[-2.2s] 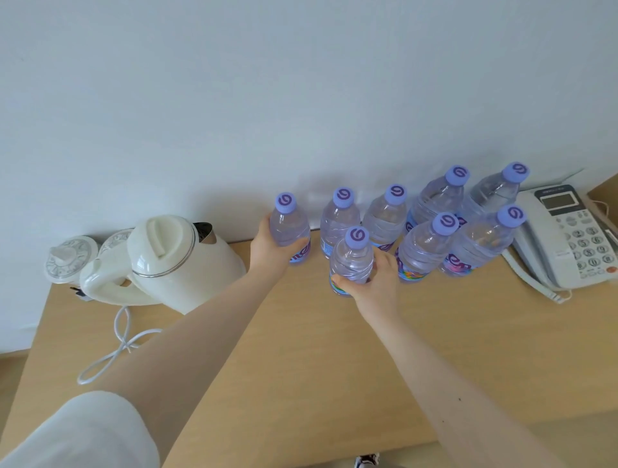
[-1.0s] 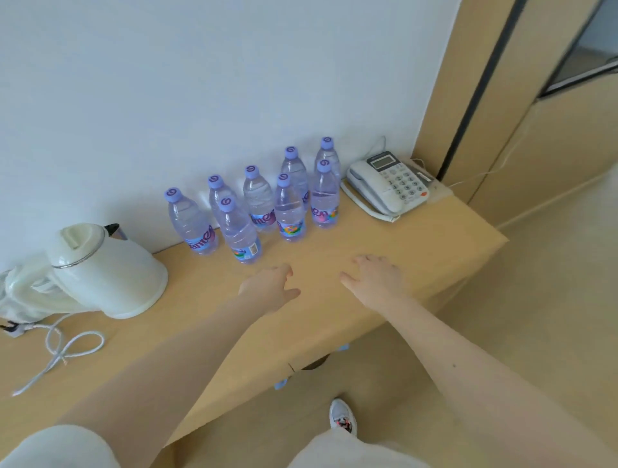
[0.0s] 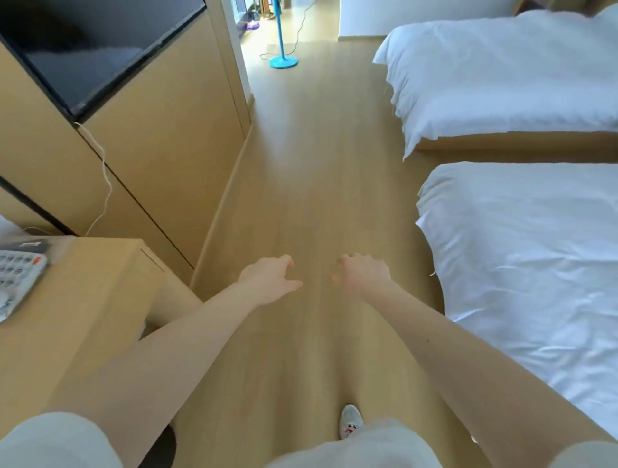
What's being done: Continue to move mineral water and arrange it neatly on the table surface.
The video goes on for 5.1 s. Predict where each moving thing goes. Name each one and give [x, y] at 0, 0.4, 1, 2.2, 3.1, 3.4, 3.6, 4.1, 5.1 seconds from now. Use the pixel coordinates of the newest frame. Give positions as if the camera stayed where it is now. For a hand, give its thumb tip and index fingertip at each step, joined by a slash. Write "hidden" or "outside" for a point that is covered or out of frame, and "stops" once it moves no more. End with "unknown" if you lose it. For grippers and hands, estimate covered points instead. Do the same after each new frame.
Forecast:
left hand: [302, 279]/[291, 265] [357, 252]/[345, 243] [350, 179]/[343, 176] [353, 94]/[347, 93] [357, 60]/[353, 63] [353, 50]/[349, 53] [352, 50]/[348, 53] [362, 32]/[358, 34] [347, 17]/[343, 19]
right hand: [329, 273]/[341, 262] [383, 238]/[391, 234] [372, 178]/[380, 177] [365, 91]/[369, 94] [366, 58]/[371, 59] [360, 50]/[364, 52] [360, 48]/[364, 50] [368, 29]/[372, 32] [353, 15]/[356, 17]

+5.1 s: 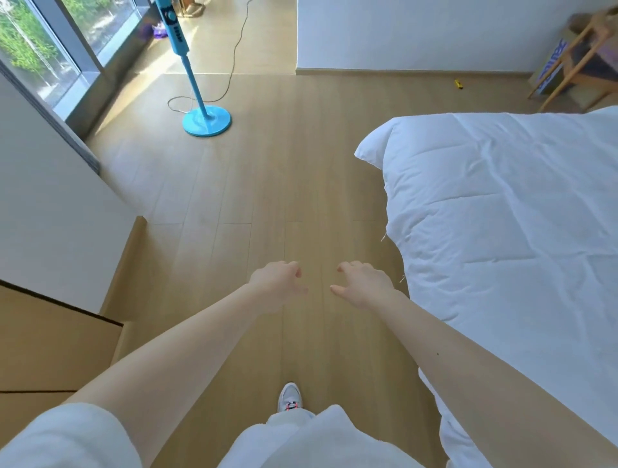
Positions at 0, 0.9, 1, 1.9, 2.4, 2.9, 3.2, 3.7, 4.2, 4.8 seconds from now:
left hand: [307, 284]/[297, 270] [324, 152]/[314, 149] [328, 142]/[318, 139] [322, 73]/[318, 74] [320, 52]/[317, 54] [341, 19]/[336, 21] [353, 9]/[349, 11] outside outside outside
right hand: [330, 282]/[339, 264] [335, 149]/[340, 144] [340, 139]/[344, 134] [337, 74]/[342, 75] [332, 53]/[337, 54] [348, 18]/[352, 22] [365, 12]/[369, 16] outside/[392, 1] outside/[413, 0] outside/[472, 1]

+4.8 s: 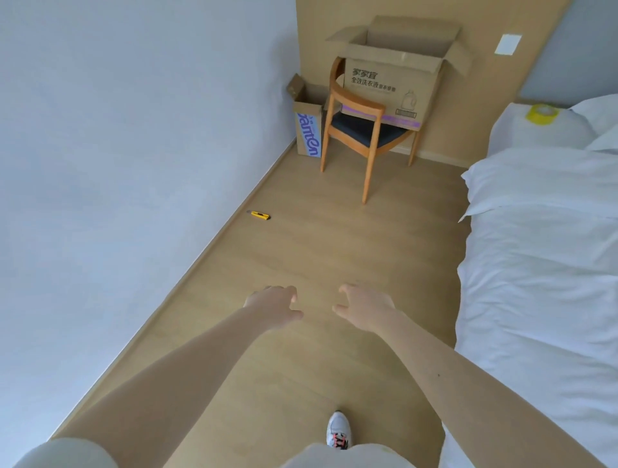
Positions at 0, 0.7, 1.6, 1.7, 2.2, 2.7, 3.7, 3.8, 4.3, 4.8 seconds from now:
left hand: [301, 308]/[294, 294] [351, 205]/[346, 198] [335, 121]/[332, 120] [338, 112]/[335, 112] [364, 89]/[359, 89] [370, 64]/[368, 64] [389, 32]/[388, 30] [394, 33]/[392, 32] [406, 52]/[403, 53] [407, 63]/[404, 66]
right hand: [333, 301]/[341, 287] [377, 200]/[385, 195] [352, 118]/[359, 119] [354, 109]/[360, 111] [375, 86]/[379, 87] [380, 65]/[386, 62] [398, 36]/[406, 32] [402, 37]/[410, 35] [416, 59]/[423, 60] [418, 74]/[433, 73]

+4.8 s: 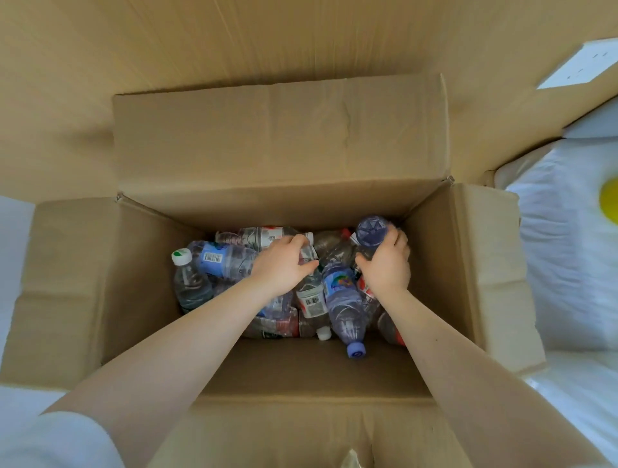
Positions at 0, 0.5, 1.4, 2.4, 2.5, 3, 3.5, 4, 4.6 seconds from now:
purple-capped water bottle with blue Ganten label: [373, 236] [371, 235] [331, 242] [219, 256] [219, 257] [256, 281] [261, 280] [260, 275] [316, 386]
purple-capped water bottle with cartoon Ganten label: [345, 307] [345, 307] [345, 307] [345, 307] [345, 307] [345, 307] [342, 301] [340, 291] outside
left hand: [318, 255]/[307, 237] [307, 257]/[300, 244] [296, 271]/[286, 229] [237, 259]/[211, 229] [235, 256]/[210, 234] [276, 284]/[254, 254] [275, 281]/[256, 249] [282, 281]/[260, 246] [348, 438]/[334, 342]
right hand: [358, 253]/[392, 225] [359, 246]/[392, 226] [343, 245]/[370, 231] [290, 256]/[293, 244] [295, 269]/[299, 254] [334, 298]/[346, 272] [324, 318]/[353, 274] [317, 299]/[351, 251] [388, 461]/[461, 392]

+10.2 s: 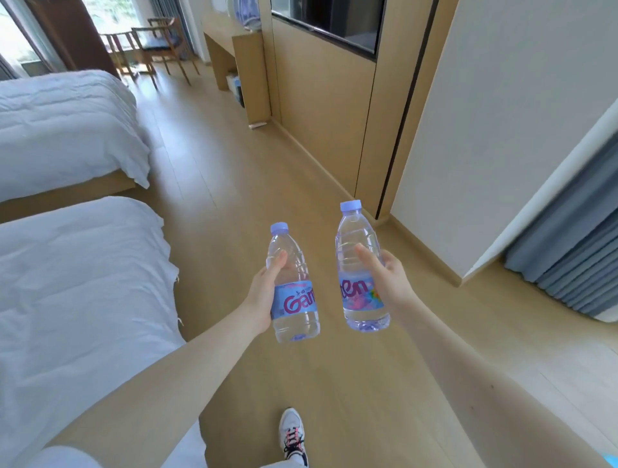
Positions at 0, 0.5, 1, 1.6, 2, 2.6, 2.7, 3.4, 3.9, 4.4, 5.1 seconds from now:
purple-capped water bottle with blue Ganten label: [291, 284] [222, 211] [208, 162] [213, 122] [195, 102] [173, 88] [175, 88] [187, 66] [184, 59] [167, 45] [155, 35]
purple-capped water bottle with cartoon Ganten label: [360, 269] [271, 185] [247, 136] [241, 106] [218, 86] [198, 76] [198, 75] [204, 55] [202, 50] [180, 33] [167, 27]
left hand: [288, 252]/[299, 266] [218, 185]/[232, 200] [201, 135]/[217, 157] [213, 105]/[217, 117] [195, 86]/[201, 99] [163, 72]/[177, 83] [166, 75]/[178, 84] [183, 52]/[191, 68] [180, 49]/[188, 58] [163, 36]/[171, 43] [153, 27]/[158, 34]
right hand: [352, 244]/[352, 254] [261, 159]/[268, 186] [240, 116]/[238, 135] [232, 88]/[231, 104] [209, 67]/[211, 85] [191, 62]/[193, 72] [191, 61]/[194, 71] [197, 41]/[201, 55] [195, 38]/[200, 51] [172, 18]/[180, 37] [158, 11]/[169, 31]

